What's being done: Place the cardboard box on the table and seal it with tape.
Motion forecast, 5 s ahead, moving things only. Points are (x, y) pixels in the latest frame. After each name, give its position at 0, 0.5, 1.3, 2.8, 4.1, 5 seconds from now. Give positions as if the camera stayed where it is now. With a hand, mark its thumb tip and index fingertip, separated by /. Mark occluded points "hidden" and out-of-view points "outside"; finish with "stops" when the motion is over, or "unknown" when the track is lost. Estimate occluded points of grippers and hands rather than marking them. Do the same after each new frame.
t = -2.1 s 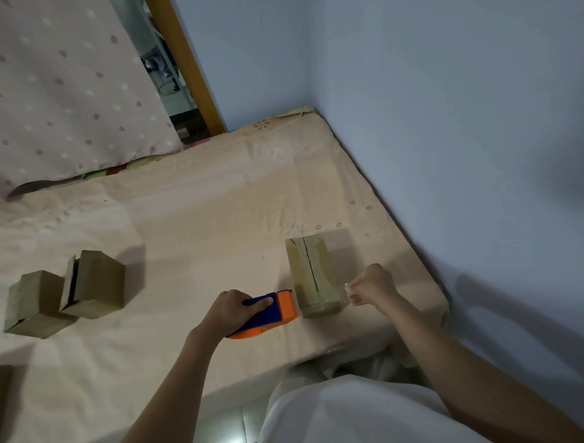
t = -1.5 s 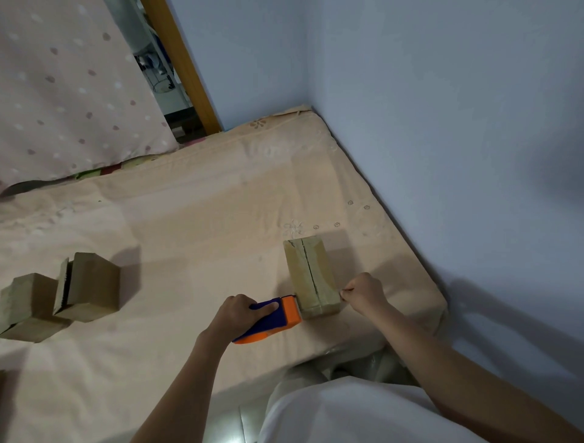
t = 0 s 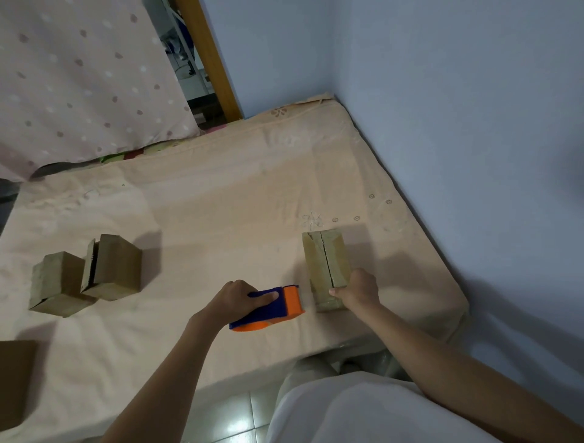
blue and orange tape dispenser with tape roll: (267, 309) (272, 306) (261, 291) (259, 305) stops
left hand: (275, 290)/(257, 307) (288, 289)/(257, 296) (274, 287)/(264, 297) (311, 292)/(307, 285) (302, 259)/(306, 255) (304, 249)/(307, 254)
right hand: (329, 289)/(346, 283) (328, 289)/(346, 281) (329, 289)/(348, 282) (329, 278)/(343, 277) (342, 248)/(337, 244) (335, 240)/(334, 239)

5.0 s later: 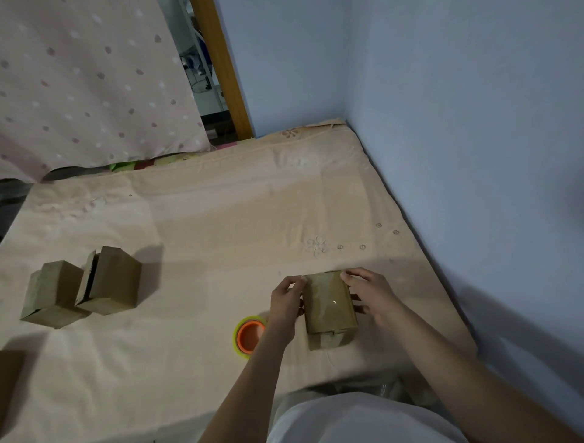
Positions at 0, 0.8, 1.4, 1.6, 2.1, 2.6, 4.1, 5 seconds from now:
small brown cardboard box: (329, 309) (330, 310) (329, 311) (329, 311) (329, 311) (330, 311) (324, 280) (340, 283)
left hand: (307, 279)/(310, 284) (302, 281)/(311, 283) (314, 270)/(307, 295) (310, 270)/(306, 290) (311, 268)/(303, 291) (320, 267)/(307, 292) (317, 288)/(304, 280) (337, 262)/(325, 238)
right hand: (340, 272)/(339, 271) (346, 278)/(337, 276) (321, 268)/(334, 282) (329, 267)/(336, 280) (332, 259)/(338, 280) (326, 265)/(336, 280) (334, 284)/(335, 270) (332, 297)/(342, 303)

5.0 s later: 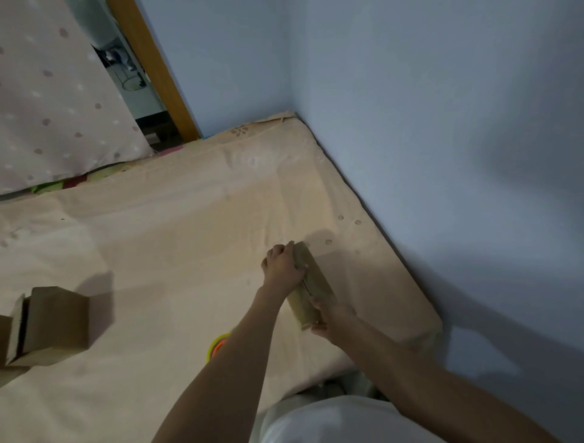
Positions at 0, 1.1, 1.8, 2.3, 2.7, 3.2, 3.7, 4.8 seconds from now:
small brown cardboard box: (311, 285) (310, 309) (307, 298) (306, 298) (307, 298) (310, 305) stops
blue and orange tape dispenser with tape roll: (221, 348) (221, 348) (221, 348) (237, 346) (237, 345) (259, 320) (272, 327) (263, 352)
left hand: (306, 264)/(290, 241) (294, 300)/(287, 304) (300, 298)/(288, 297) (262, 326)/(242, 333) (249, 343)/(242, 357) (245, 305)/(235, 320) (261, 304)/(254, 324) (254, 334)/(245, 353)
right hand: (305, 302)/(315, 305) (311, 271)/(325, 263) (312, 294)/(317, 292) (311, 294)/(315, 300) (314, 292)/(319, 301) (296, 281)/(292, 281) (305, 303)/(303, 298) (343, 316)/(347, 321)

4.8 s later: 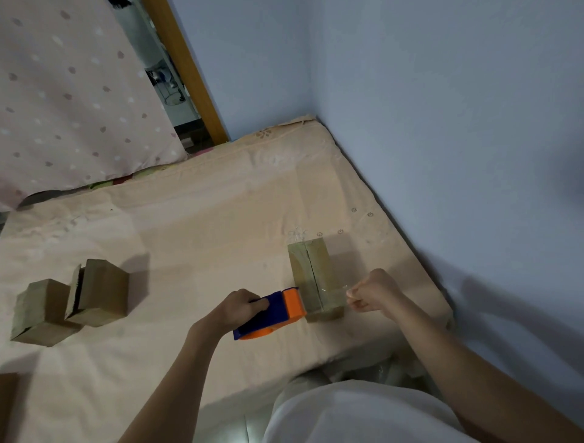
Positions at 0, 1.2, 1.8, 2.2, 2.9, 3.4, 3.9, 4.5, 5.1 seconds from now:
blue and orange tape dispenser with tape roll: (269, 313) (274, 317) (272, 315) (270, 316) (255, 318) (240, 313) (250, 314) (246, 320) (246, 320)
left hand: (264, 301)/(255, 317) (272, 306)/(263, 321) (272, 302)/(264, 318) (269, 304)/(254, 319) (265, 307)/(242, 320) (246, 300)/(231, 303) (276, 300)/(263, 317) (292, 314)/(292, 310) (305, 312)/(301, 309)
right hand: (347, 292)/(351, 296) (345, 297)/(350, 302) (328, 289)/(336, 287) (313, 301)/(327, 292) stops

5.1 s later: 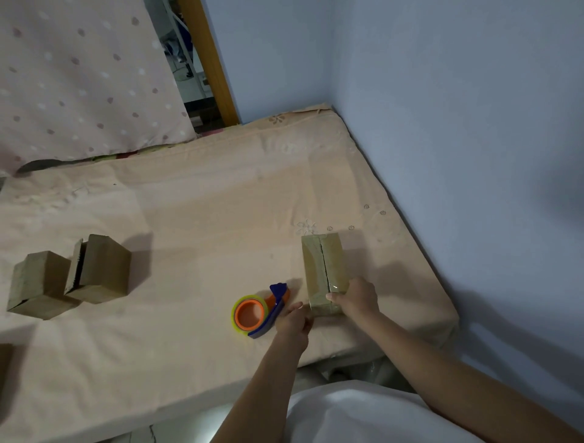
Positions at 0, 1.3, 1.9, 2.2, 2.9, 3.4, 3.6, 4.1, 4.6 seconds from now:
small brown cardboard box: (326, 274) (324, 276) (322, 278) (325, 287) stops
left hand: (312, 307)/(308, 303) (315, 294)/(307, 304) (287, 262)/(295, 260) (294, 267)/(300, 268) (302, 257)/(303, 260) (304, 253)/(306, 248) (301, 256)/(307, 254) (298, 261)/(309, 262) (308, 249)/(298, 265)
right hand: (325, 295)/(341, 290) (342, 287)/(342, 288) (359, 260)/(341, 249) (354, 258)/(341, 258) (336, 251)/(337, 251) (337, 247)/(335, 239) (337, 251)/(329, 246) (340, 253)/(335, 254) (325, 240)/(340, 246)

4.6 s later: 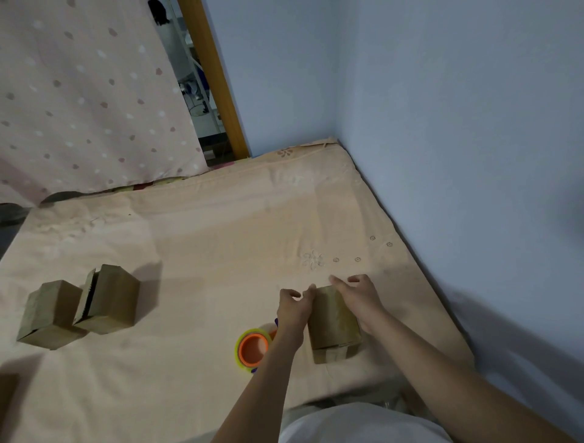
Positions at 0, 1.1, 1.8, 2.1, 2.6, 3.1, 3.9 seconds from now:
small brown cardboard box: (334, 324) (331, 324) (330, 285) (329, 314) (328, 314) (329, 314) (298, 317)
left hand: (313, 282)/(303, 298) (305, 285)/(300, 302) (307, 290)/(310, 285) (321, 298)/(314, 312) (329, 296)/(310, 311) (323, 311)/(317, 318) (287, 315)/(281, 321)
right hand: (329, 274)/(346, 279) (340, 279)/(335, 293) (338, 265)/(340, 278) (324, 303)/(328, 305) (333, 338)/(331, 307) (330, 309)/(333, 311) (293, 316)/(307, 306)

